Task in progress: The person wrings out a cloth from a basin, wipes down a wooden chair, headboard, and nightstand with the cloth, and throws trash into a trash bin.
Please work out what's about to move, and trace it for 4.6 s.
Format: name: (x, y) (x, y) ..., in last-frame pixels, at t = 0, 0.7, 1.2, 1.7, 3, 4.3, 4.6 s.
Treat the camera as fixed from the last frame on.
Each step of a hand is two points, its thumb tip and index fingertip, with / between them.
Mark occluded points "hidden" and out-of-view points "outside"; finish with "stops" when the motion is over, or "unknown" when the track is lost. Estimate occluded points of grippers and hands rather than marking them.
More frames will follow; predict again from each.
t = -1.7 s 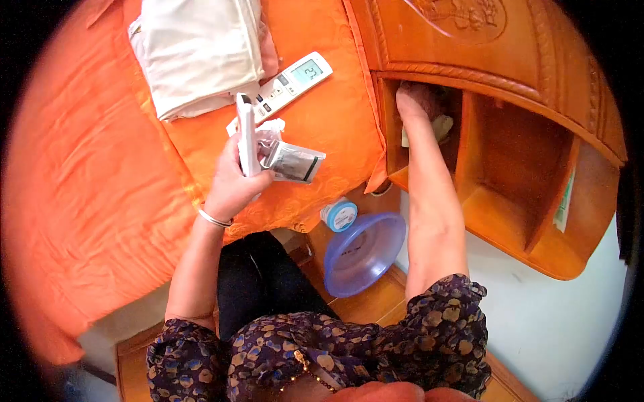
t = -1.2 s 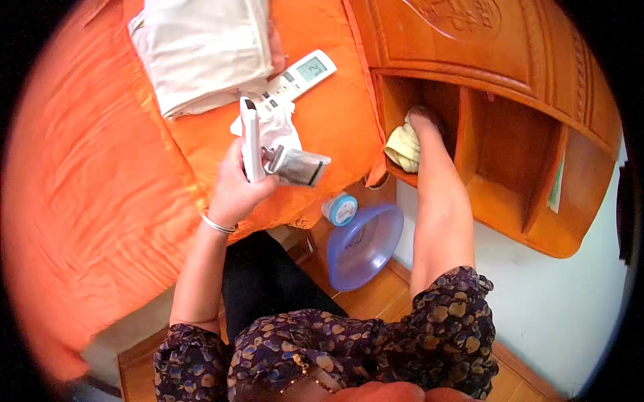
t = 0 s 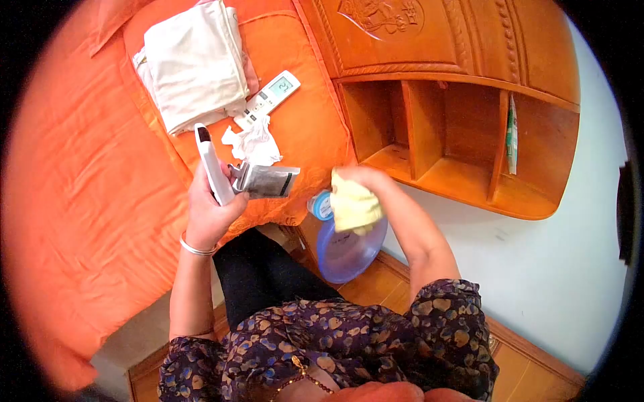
yellow cleaning cloth: (354, 206) (365, 127) (355, 125) (370, 139) (404, 250) (387, 265) (377, 250)
white remote control: (213, 165) (253, 166) (274, 177) (229, 195) (348, 159) (367, 126) (381, 151)
silver foil packet: (270, 182) (285, 188) (301, 196) (268, 203) (349, 189) (359, 147) (369, 175)
metal binder clip: (238, 175) (259, 180) (276, 186) (242, 197) (328, 179) hidden (355, 162)
left hand: (243, 194)/(225, 172) (263, 198)/(251, 178) (279, 203)/(266, 183) (247, 214)/(234, 197) (330, 195)/(315, 172) (350, 145)/(342, 134) (358, 175)/(351, 157)
right hand: (338, 169)/(336, 183) (365, 83)/(372, 82) (361, 99)/(360, 101) (377, 113)/(380, 121) (400, 218)/(384, 223) (389, 245)/(376, 244) (382, 230)/(369, 228)

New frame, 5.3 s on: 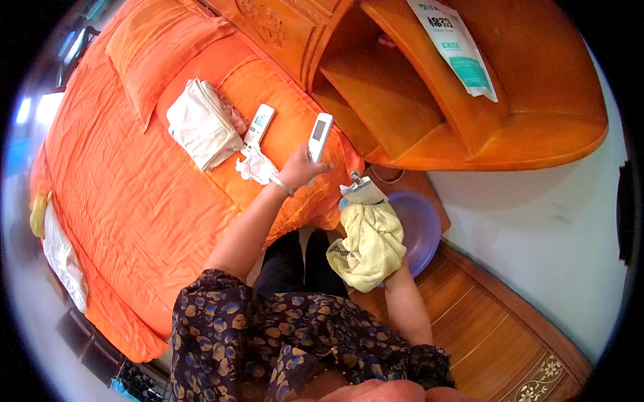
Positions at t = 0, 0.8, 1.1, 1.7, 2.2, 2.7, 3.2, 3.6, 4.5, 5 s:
yellow cleaning cloth: (368, 246) (368, 245) (364, 246) (355, 247) (350, 246) (372, 271) (431, 276) (422, 272) (414, 230) (390, 213)
white remote control: (319, 140) (325, 100) stops
silver foil packet: (365, 193) (367, 197) (359, 194) (348, 192) (345, 190) (326, 199) (334, 235) (345, 235) (309, 265) (296, 266)
metal binder clip: (356, 180) (357, 184) (342, 185) (308, 163) hidden hidden hidden hidden hidden hidden
blue plastic basin: (411, 231) (411, 231) (411, 231) (411, 231) (411, 231) (411, 231) (411, 231) (417, 246) (388, 261) (364, 253)
left hand: (330, 167)/(316, 154) (356, 152)/(353, 149) (346, 177)/(349, 177) (301, 158)/(307, 156) (334, 196)/(340, 195) (323, 205)/(322, 202) (335, 239)/(334, 240) (351, 239)/(348, 235) (310, 275)/(311, 271) (297, 277)/(298, 272)
right hand: (375, 219)/(364, 218) (377, 222)/(366, 221) (374, 221)/(363, 221) (364, 219)/(353, 220) (356, 217)/(346, 218) (378, 248)/(369, 247) (441, 265)/(435, 262) (434, 259)/(428, 256) (403, 238)/(412, 223) (381, 223)/(384, 204)

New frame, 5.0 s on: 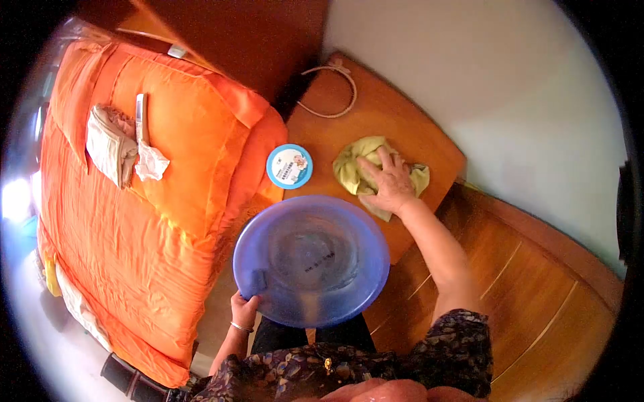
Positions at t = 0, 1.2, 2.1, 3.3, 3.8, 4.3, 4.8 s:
yellow cleaning cloth: (374, 171) (311, 211) (311, 211) (326, 96) (397, 216) (394, 123) (386, 227)
silver foil packet: (256, 281) hidden hidden (251, 269) (253, 268) (253, 271) (255, 275)
blue plastic basin: (311, 261) (217, 295) (229, 275) (303, 239) (315, 244) (327, 247) (311, 254)
cream headband: (329, 90) (213, 146) (217, 43) stops
left hand: (259, 297)/(260, 289) (257, 291)/(258, 285) (257, 288)/(256, 283) (254, 285)/(255, 279) (252, 285)/(254, 278) (254, 284)/(257, 279) (255, 290)/(258, 284)
right hand: (366, 191)/(364, 159) (239, 171)/(242, 176) (334, 185)/(332, 162) (313, 109)/(314, 85) (391, 237)/(388, 217) (388, 128)/(393, 108) (378, 246)/(381, 229)

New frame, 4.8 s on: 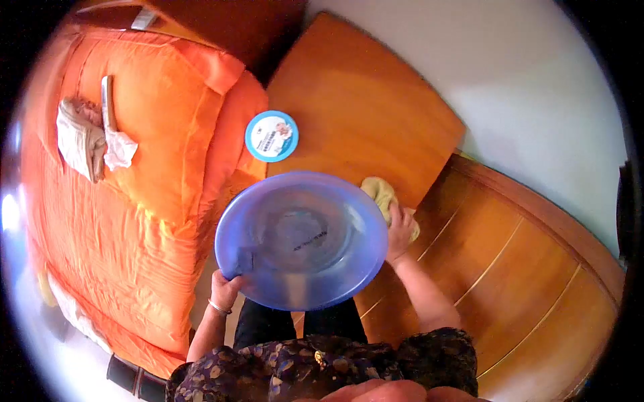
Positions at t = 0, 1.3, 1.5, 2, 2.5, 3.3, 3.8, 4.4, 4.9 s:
yellow cleaning cloth: (384, 201) (231, 197) (239, 188) (308, 172) (278, 116) (384, 232) (399, 193) stops
silver foil packet: (241, 261) (197, 307) (194, 303) (201, 298) (193, 300) (211, 288) (207, 301) (184, 313) (185, 301)
blue plastic basin: (302, 240) (239, 273) (237, 268) (249, 269) (233, 264) (266, 254) (258, 267) (218, 276) (222, 265)
small jar with blue lid: (272, 137) (272, 133) (296, 121) (377, 110) stops
left hand: (243, 278)/(245, 272) (199, 323)/(203, 312) (197, 319)/(200, 309) (205, 314)/(209, 306) (196, 317)/(199, 308) (214, 306)/(218, 296) (210, 316)/(213, 309) (189, 328)/(190, 320) (189, 317)/(191, 309)
right hand: (375, 221)/(377, 203) (244, 200)/(237, 160) (248, 172)/(260, 125) (307, 190)/(302, 162) (260, 138)/(261, 123) (379, 252)/(375, 241) (306, 202)/(295, 180) (212, 178)/(210, 142) (231, 148)/(235, 127)

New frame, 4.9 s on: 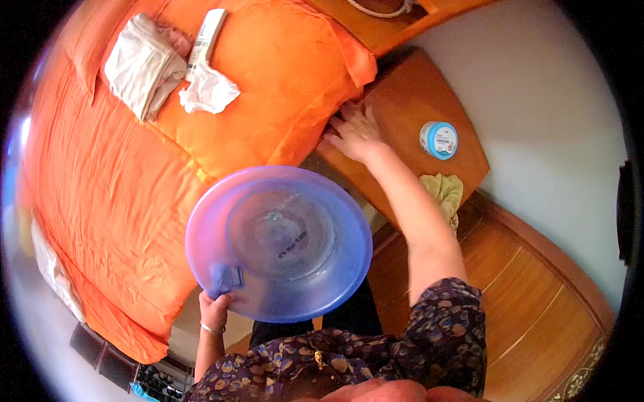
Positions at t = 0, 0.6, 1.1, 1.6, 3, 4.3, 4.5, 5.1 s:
yellow cleaning cloth: (444, 196) (444, 196) (444, 196) (426, 237) (382, 238) (390, 240) (389, 240) hidden
silver foil packet: (225, 277) (276, 247) (326, 198) (370, 182) hidden (202, 106) (218, 125) (229, 398)
blue plastic basin: (279, 244) (350, 218) (407, 168) (445, 158) (422, 157) (411, 161) stops
small jar with blue lid: (440, 140) (436, 137) (477, 149) (483, 151) stops
crumpled white tissue: (208, 90) (208, 90) (208, 90) (208, 90) (208, 90) (208, 82) (231, 96) (218, 382)
left hand: (228, 296)/(231, 287) (276, 267)/(279, 261) (325, 215)/(327, 208) (372, 190)/(372, 187) (347, 132)/(362, 146) (203, 99)/(200, 90) (218, 124)/(215, 114) (227, 397)/(223, 390)
right hand: (328, 133)/(333, 116) (429, 144)/(453, 121) (465, 170)/(482, 158) (409, 231)/(416, 217) (401, 213)/(413, 203) (399, 218)/(407, 203) (403, 220)/(408, 212) (409, 274)/(412, 259)

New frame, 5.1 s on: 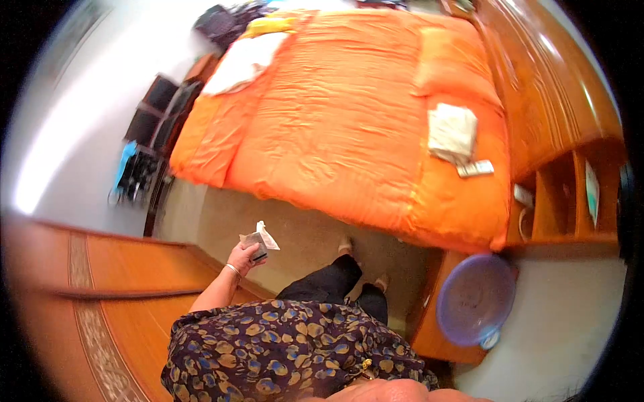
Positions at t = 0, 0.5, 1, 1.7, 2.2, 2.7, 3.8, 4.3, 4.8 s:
yellow cleaning cloth: hidden hidden hidden (171, 149) (154, 158) (148, 144) (147, 126) (157, 90) (174, 61)
silver foil packet: (255, 247) (211, 258) (176, 242) (151, 224) (135, 219) (129, 193) (135, 134) (146, 103) (164, 71)
crumpled white tissue: (267, 235) (214, 245) (179, 233) (154, 220) (138, 215) (131, 189) (140, 130) (150, 99) (168, 68)
left hand: (258, 244)/(259, 240) (208, 254)/(210, 252) (173, 241)/(175, 237) (148, 224)/(150, 223) (133, 219)/(135, 219) (127, 193)/(128, 192) (135, 133)/(136, 131) (145, 102)/(147, 101) (163, 70)/(165, 70)
right hand: (391, 354)/(398, 352) (354, 284)/(364, 278) (264, 242)/(275, 248) (180, 141)/(181, 151) (160, 145)/(159, 151) (154, 133)/(153, 138) (151, 123)/(152, 122) (163, 86)/(163, 86) (178, 59)/(179, 58)

